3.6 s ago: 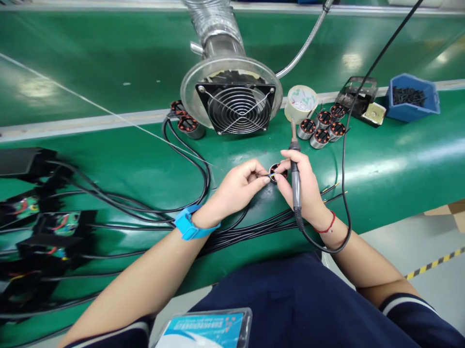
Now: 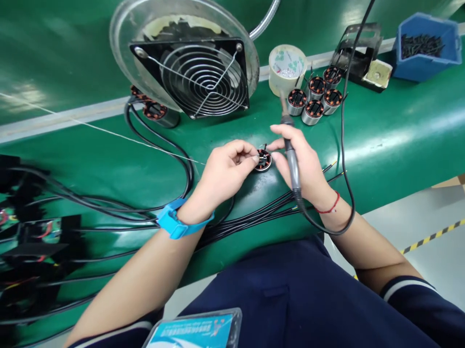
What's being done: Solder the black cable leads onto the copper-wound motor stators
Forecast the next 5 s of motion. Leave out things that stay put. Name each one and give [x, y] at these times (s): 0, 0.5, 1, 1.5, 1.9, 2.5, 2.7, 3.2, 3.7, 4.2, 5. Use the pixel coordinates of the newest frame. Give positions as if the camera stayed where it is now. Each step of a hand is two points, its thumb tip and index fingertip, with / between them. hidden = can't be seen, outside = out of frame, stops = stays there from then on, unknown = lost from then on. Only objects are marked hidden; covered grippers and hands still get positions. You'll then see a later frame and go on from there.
soldering iron: [291, 155] [331, 202] [327, 201] [324, 201] [323, 201] [316, 174] [299, 153] [289, 150] [280, 150] [283, 150] [292, 144]
black cable with leads: [142, 227] [149, 223] [154, 221] [155, 221] [156, 221] [156, 222] [155, 224] [153, 223] [145, 227] [148, 225] [150, 225]
thin silver solder wire: [105, 130] [129, 135] [142, 143] [146, 145] [149, 146] [147, 143] [145, 143] [135, 140] [118, 139] [112, 135] [122, 134]
right hand: [274, 154]/[265, 130] [302, 188]/[304, 180] [295, 190]/[298, 182] [292, 190]/[293, 181] [292, 189]/[294, 181] [282, 164]/[275, 140] [276, 154]/[263, 131] [271, 155]/[259, 127] [260, 153]/[251, 132] [259, 154]/[256, 128] [269, 145]/[270, 116]

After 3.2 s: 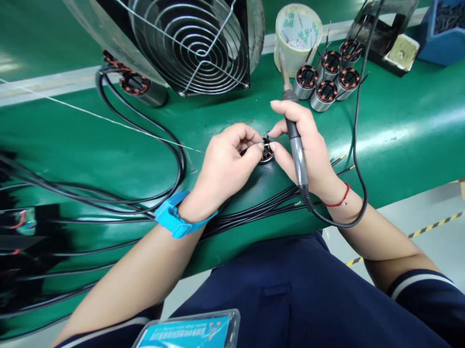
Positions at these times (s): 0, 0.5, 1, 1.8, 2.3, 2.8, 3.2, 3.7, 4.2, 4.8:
soldering iron: [296, 140] [285, 140] [289, 139] [300, 132] [287, 147] [326, 188] [331, 198] [327, 197] [318, 159] [298, 144]
black cable with leads: [137, 219] [128, 224] [131, 222] [134, 222] [132, 222] [138, 220] [140, 218] [140, 219] [140, 220] [134, 223]
thin silver solder wire: [105, 118] [82, 116] [72, 110] [86, 109] [96, 104] [106, 122] [117, 121] [115, 120] [110, 118] [96, 110]
left hand: [257, 148]/[260, 149] [253, 146]/[254, 145] [256, 139]/[253, 142] [254, 143]/[255, 146] [253, 149]/[254, 151] stops
right hand: [274, 145]/[262, 110] [262, 142]/[252, 115] [261, 144]/[258, 112] [272, 133]/[276, 98] [270, 144]/[257, 116] [300, 173]/[295, 157] [298, 180]/[290, 176] [293, 180]/[284, 174] [283, 152]/[277, 116] [265, 151]/[268, 123]

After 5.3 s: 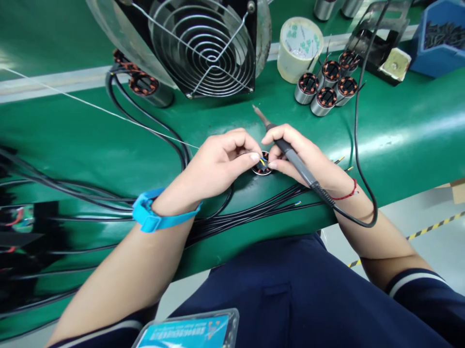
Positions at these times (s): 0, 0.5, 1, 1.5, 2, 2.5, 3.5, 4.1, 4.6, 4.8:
copper-wound motor stator: [262, 164] [267, 164] [268, 168] [275, 166] [268, 168] [269, 168] [267, 167] stops
black cable with leads: [120, 219] [120, 218] [119, 218] [117, 219] [117, 217] [127, 213] [120, 218] stops
thin silver solder wire: [102, 109] [104, 112] [109, 105] [114, 120] [114, 117] [130, 116] [115, 121] [114, 120] [110, 119] [115, 119]
left hand: [264, 157]/[258, 161] [268, 155]/[258, 160] [263, 163]/[265, 168] [256, 153]/[260, 157] [257, 157]/[257, 163] [260, 157]/[260, 164] [258, 150]/[256, 158] [256, 151]/[254, 158] stops
right hand: [265, 166]/[266, 146] [270, 161]/[267, 126] [269, 159]/[258, 134] [271, 151]/[268, 127] [264, 164]/[258, 132] [266, 163]/[258, 142] [265, 158]/[259, 131] [263, 160]/[258, 131] [267, 155]/[262, 127] [267, 154]/[263, 127]

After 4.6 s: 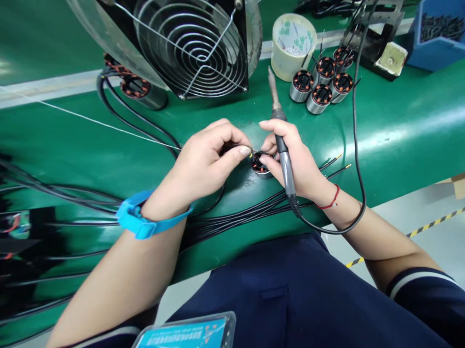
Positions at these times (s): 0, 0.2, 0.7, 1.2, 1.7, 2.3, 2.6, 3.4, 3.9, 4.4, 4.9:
soldering iron: [283, 147] [284, 151] [279, 150] [281, 148] [288, 155] [288, 156] [280, 146] [284, 150] [288, 149] [310, 149] [307, 156]
copper-wound motor stator: [261, 162] [262, 165] [261, 167] [260, 165] [262, 167] [263, 151] [260, 144] [259, 159] [258, 157] [143, 103] [154, 105]
black cable with leads: [108, 224] [110, 223] [109, 226] [101, 230] [103, 230] [96, 234] [90, 235] [89, 231] [71, 235] hidden [49, 241]
thin silver solder wire: [96, 122] [101, 122] [99, 123] [86, 118] [90, 118] [70, 111] [62, 104] [59, 101] outside outside outside
left hand: [248, 148]/[247, 154] [248, 148]/[248, 156] [249, 150]/[249, 157] [249, 149]/[248, 155] [250, 149]/[249, 155] [242, 142]/[248, 145] [243, 143]/[243, 153] [249, 150]/[247, 160] [252, 152]/[252, 159] [135, 99]/[143, 105] [147, 101]/[157, 110]
right hand: [261, 154]/[256, 126] [262, 153]/[257, 126] [259, 156]/[252, 128] [261, 160]/[253, 128] [258, 158]/[257, 123] [262, 154]/[258, 129] [260, 150]/[253, 126] [258, 155]/[255, 128] [264, 152]/[262, 123] [288, 145]/[284, 124] [287, 147]/[281, 131]

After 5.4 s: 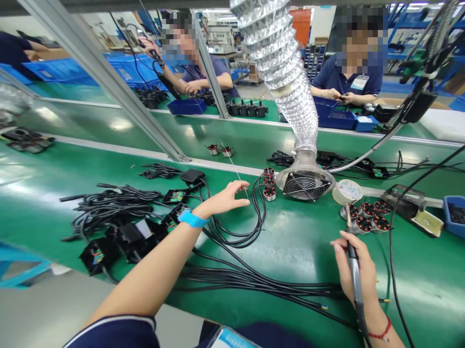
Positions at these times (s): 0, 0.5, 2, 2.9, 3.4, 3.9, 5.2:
soldering iron: [353, 261] [350, 256] [340, 245] [332, 250] [328, 250] [340, 244] [346, 251]
copper-wound motor stator: [363, 225] [363, 225] [317, 232] [303, 241] [301, 242] [309, 238] [309, 238]
thin silver solder wire: [234, 169] [232, 170] [231, 169] [236, 165] [232, 169] [230, 169] [240, 184]
left hand: [250, 200]/[250, 186] [253, 199]/[250, 201] [291, 240]/[287, 246] [297, 232]/[295, 237] [291, 232]/[284, 240] [288, 237]/[286, 245] [299, 284]/[297, 281]
right hand: [338, 246]/[338, 234] [340, 243]/[336, 230] [329, 238]/[331, 225] [319, 244]/[321, 229] [309, 247]/[315, 230] [323, 235]/[330, 223] [323, 241]/[339, 221]

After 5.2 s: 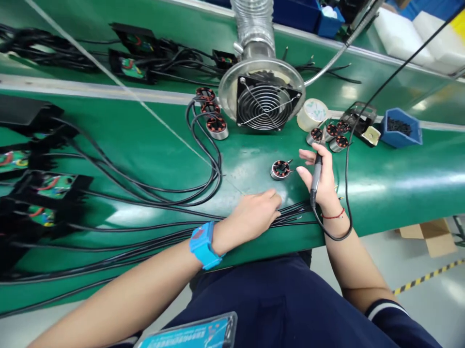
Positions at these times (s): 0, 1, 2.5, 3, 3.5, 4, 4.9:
soldering iron: [317, 172] [341, 182] [331, 198] [329, 196] [334, 194] [331, 200] [323, 207]
black cable with leads: [203, 217] [249, 226] [218, 231] [223, 232] [223, 231] [226, 232] [175, 226]
thin silver solder wire: [145, 105] [70, 62] [149, 76] [155, 81] [148, 78] [138, 93] [158, 123]
left hand: [275, 211]/[273, 210] [242, 224]/[238, 231] [275, 201]/[265, 218] [280, 186]/[280, 199] [282, 192]/[273, 212] [297, 202]/[285, 212] [270, 168]/[266, 172]
right hand: [295, 169]/[309, 146] [315, 182]/[331, 160] [297, 198]/[317, 173] [296, 198]/[316, 171] [299, 194]/[325, 174] [293, 204]/[318, 191] [300, 194]/[302, 183]

